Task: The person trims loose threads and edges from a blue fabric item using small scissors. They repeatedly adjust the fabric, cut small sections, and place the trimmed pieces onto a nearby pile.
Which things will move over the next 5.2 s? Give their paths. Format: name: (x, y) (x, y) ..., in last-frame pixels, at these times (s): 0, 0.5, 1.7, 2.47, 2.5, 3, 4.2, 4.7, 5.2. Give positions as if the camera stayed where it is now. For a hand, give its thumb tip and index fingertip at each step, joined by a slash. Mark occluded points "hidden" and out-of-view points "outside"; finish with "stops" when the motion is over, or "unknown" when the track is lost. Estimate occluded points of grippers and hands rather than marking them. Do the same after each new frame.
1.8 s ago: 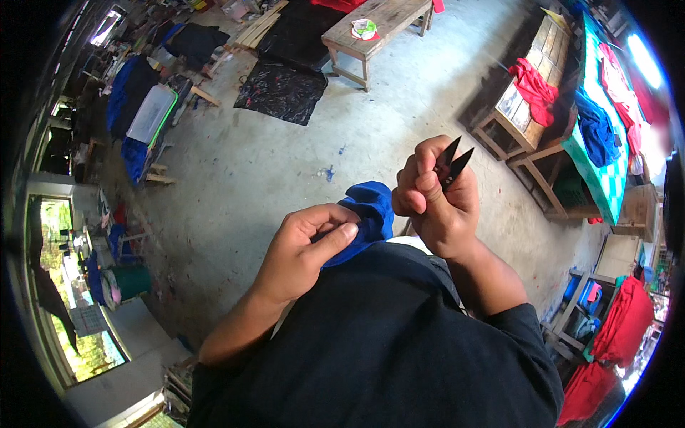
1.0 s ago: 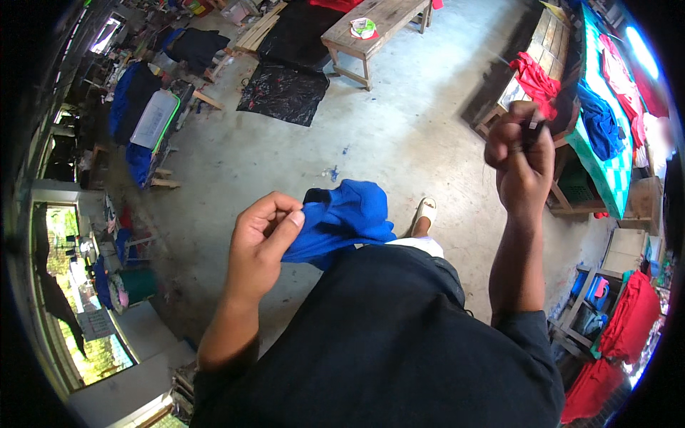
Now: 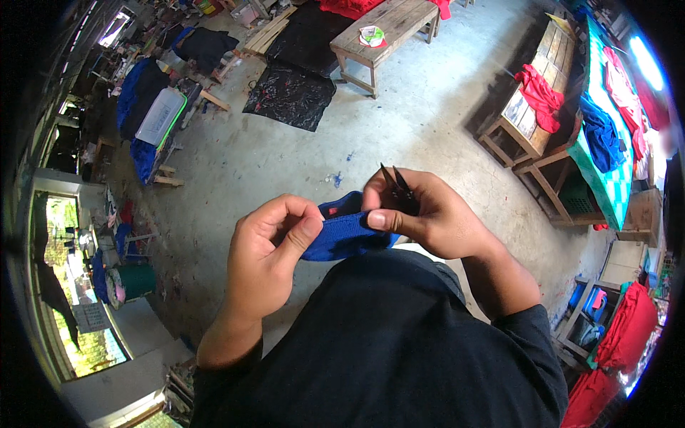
blue T-shirt: (345, 227) (356, 231) (369, 217) (367, 223) (368, 223) (365, 223) (348, 226) (365, 233) (356, 234)
black thread snips: (400, 190) (421, 193) (390, 236) (386, 244) (387, 244) (385, 246) (417, 234) (427, 236) (414, 245)
left hand: (321, 220)/(319, 222) (353, 241)/(353, 234) (356, 246)/(358, 231) (358, 250)/(357, 237) (359, 251)/(357, 237) (356, 250)/(354, 238) (352, 247)/(345, 233) (361, 260)/(355, 253) (369, 262)/(362, 254)
right hand: (365, 224)/(367, 213) (379, 209)/(376, 213) (397, 242)/(375, 270) (381, 260)/(375, 275) (382, 261)/(375, 275) (377, 261)/(374, 276) (359, 253)/(371, 229) (413, 231)/(405, 225) (379, 254)/(380, 238)

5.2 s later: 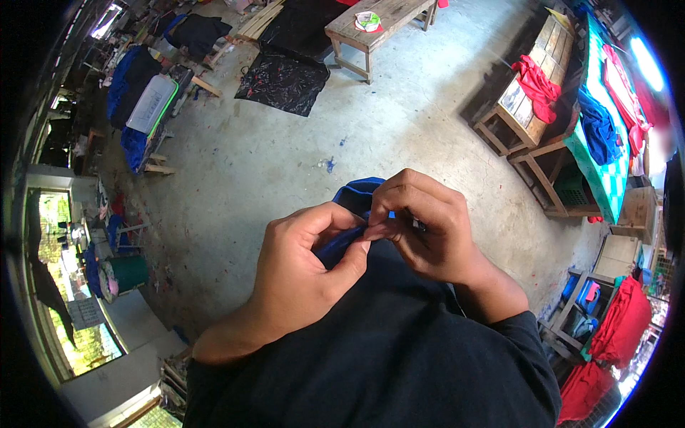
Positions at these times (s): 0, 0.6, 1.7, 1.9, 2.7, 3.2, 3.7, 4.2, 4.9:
blue T-shirt: (353, 212) (353, 222) (384, 195) (410, 179) (501, 138) (519, 132) (533, 129) (535, 135) (530, 138)
black thread snips: (415, 224) (396, 260) (470, 182) (474, 159) (522, 158) (537, 150) (548, 144) (547, 151) (546, 152)
left hand: (367, 243)/(359, 235) (362, 263)/(358, 261) (380, 241)/(371, 223) (417, 205)/(406, 196) (502, 164)/(498, 148) (523, 158)/(518, 143) (536, 150)/(532, 141) (538, 155)/(536, 154) (532, 158)/(526, 147)
right hand: (378, 234)/(379, 216) (386, 236)/(380, 245) (419, 217)/(422, 184) (438, 175)/(441, 153) (528, 165)/(512, 186) (542, 155)/(532, 179) (554, 151)/(543, 172) (550, 160)/(543, 179) (550, 157)/(544, 181)

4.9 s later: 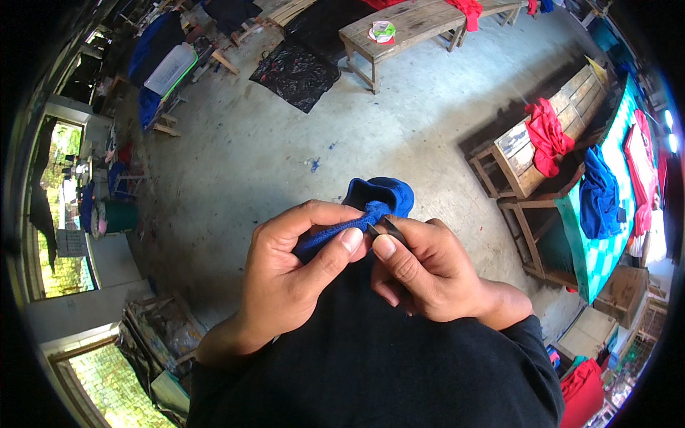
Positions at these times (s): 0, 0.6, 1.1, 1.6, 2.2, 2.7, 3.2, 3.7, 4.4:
blue T-shirt: (369, 210) (360, 214) (356, 219) (349, 218) (339, 221) (338, 225) (338, 225) (338, 221) (333, 221)
black thread snips: (387, 232) (379, 234) (376, 243) (383, 252) (400, 232) (390, 207) (416, 196) (428, 204) (421, 217)
left hand: (352, 236)/(358, 220) (346, 240)/(350, 226) (344, 246)/(350, 235) (337, 238)/(339, 230) (345, 245)/(342, 235) (336, 253)/(326, 255) (342, 263)/(340, 259) (342, 258)/(335, 261) (325, 259)/(326, 261)
right hand: (379, 242)/(372, 265) (372, 245)/(368, 272) (363, 256)/(355, 271) (354, 260)/(356, 263) (357, 232)/(367, 221) (366, 203)/(365, 200) (382, 201)/(389, 197) (395, 198)/(399, 203) (389, 217)/(394, 221)

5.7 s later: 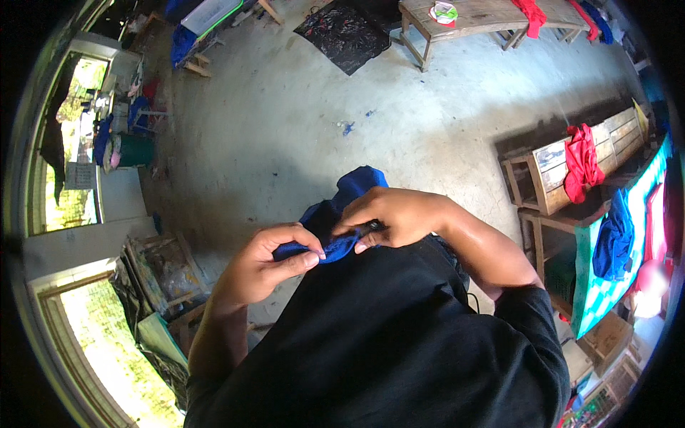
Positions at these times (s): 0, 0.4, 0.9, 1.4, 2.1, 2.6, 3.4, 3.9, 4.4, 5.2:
blue T-shirt: (340, 212) (316, 219) (268, 213) (254, 210) (249, 216) (256, 212) (264, 222) (264, 228) (273, 238) (250, 206)
black thread snips: (367, 228) (376, 270) (280, 234) (260, 240) (252, 237) (278, 271) (260, 230) (251, 222) (255, 221) (261, 220)
clump of loose blue thread: hidden hidden (255, 238) (241, 227) (221, 188) (212, 196) (197, 211) (199, 217) (243, 189) (205, 119)
left hand: (315, 260)/(316, 255) (332, 294)/(326, 266) (250, 228)/(252, 231) (239, 219)/(242, 222) (214, 174)/(222, 187) (246, 258)/(245, 246) (199, 181)/(209, 190) (201, 188)/(212, 195) (241, 181)/(247, 189) (239, 161)/(242, 147)
right hand: (362, 248)/(339, 236) (367, 277)/(352, 260) (275, 238)/(295, 253) (250, 249)/(273, 252) (244, 242)/(268, 247) (254, 286)/(266, 273) (258, 231)/(261, 243) (241, 221)/(248, 222) (252, 220)/(256, 224) (245, 246)/(247, 216)

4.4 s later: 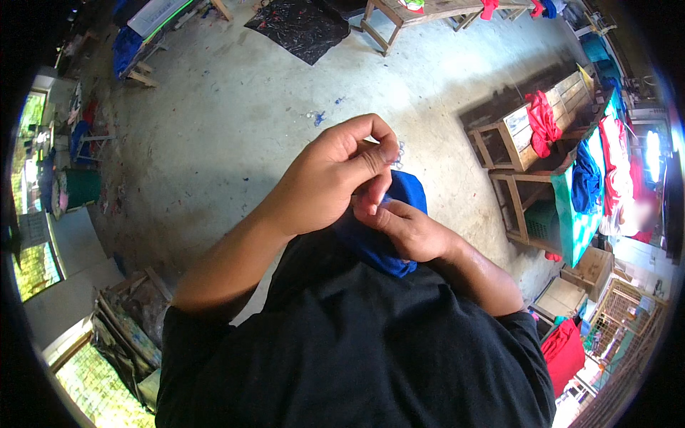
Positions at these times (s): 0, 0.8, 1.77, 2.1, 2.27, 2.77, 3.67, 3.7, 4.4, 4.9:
blue T-shirt: (387, 225) (349, 193) (330, 15) outside outside outside (127, 1) (125, 4) (98, 36) (72, 50)
black thread snips: (366, 209) (374, 206) outside outside outside outside outside outside (103, 5) (89, 19)
clump of loose blue thread: (394, 160) (229, 93) hidden hidden hidden hidden hidden hidden hidden hidden
left hand: (399, 149)/(394, 161) (289, 144)/(288, 128) outside outside outside outside (110, 4)/(107, 3) (107, 9)/(104, 8) (72, 73)/(68, 72) unknown
right hand: (361, 209)/(343, 217) (355, 245)/(347, 207) outside outside outside outside outside outside (103, 10)/(100, 10) (87, 27)/(90, 24)

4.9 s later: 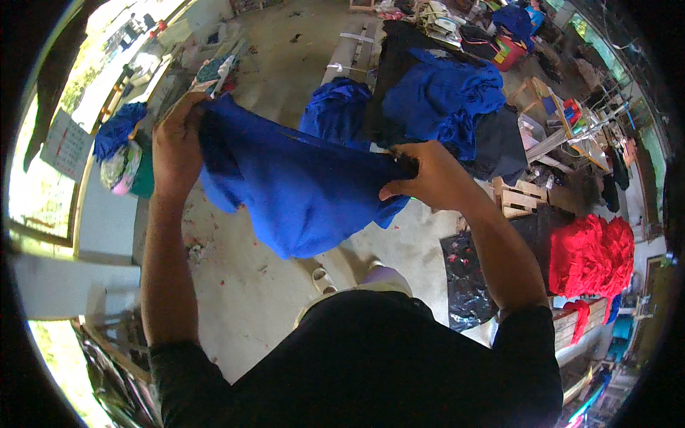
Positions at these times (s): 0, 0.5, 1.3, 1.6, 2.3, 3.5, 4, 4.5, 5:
blue T-shirt: (300, 182) (287, 94) (331, 149) stops
black thread snips: (402, 160) (352, 12) (351, 191) (375, 192) (438, 192) (493, 85) (457, 115) (419, 243) hidden
blue T-shirt: (444, 98) (444, 98) (444, 98) (444, 98) (444, 98) (444, 98) (444, 98) (464, 77) (526, 305)
left hand: (201, 109)/(204, 99) (212, 0)/outside (338, 82)/(349, 84) (320, 63)/(348, 65) (497, 96)/(504, 118) (295, 148)/(305, 143) (422, 77)/(421, 74) (502, 10)/(504, 17) outside
right hand: (387, 198)/(388, 171) (339, 20)/(348, 13) (352, 191)/(354, 195) (369, 191)/(371, 197) (435, 190)/(430, 196) (483, 77)/(485, 86) (443, 111)/(448, 119) (417, 234)/(411, 239) outside/(528, 387)

